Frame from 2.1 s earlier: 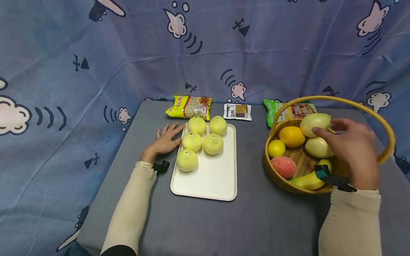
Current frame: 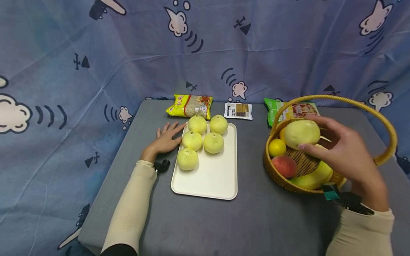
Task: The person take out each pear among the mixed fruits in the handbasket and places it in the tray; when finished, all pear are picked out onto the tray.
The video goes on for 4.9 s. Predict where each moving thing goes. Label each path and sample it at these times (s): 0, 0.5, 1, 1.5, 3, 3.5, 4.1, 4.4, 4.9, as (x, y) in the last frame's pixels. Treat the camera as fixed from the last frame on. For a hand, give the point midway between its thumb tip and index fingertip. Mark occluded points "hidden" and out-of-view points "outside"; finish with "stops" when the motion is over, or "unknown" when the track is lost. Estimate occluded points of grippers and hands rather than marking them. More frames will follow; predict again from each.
pale yellow-green pear: (302, 134) (272, 142) (240, 146) (219, 155) (210, 160) stops
right hand: (308, 132) (277, 141) (246, 145) (225, 155) (236, 154) (297, 135) (319, 141) (321, 143) (323, 146)

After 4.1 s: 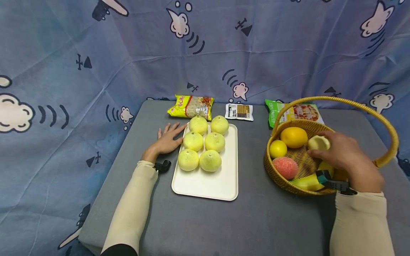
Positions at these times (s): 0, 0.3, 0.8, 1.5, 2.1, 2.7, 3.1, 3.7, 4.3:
pale yellow-green pear: (320, 146) (318, 144) (316, 146) (316, 147) (311, 143) (267, 155) (240, 164) (209, 178) (199, 183)
right hand: (320, 142) (322, 144) (324, 147) (320, 146) (315, 141) (271, 154) (244, 162) (213, 177) (202, 182)

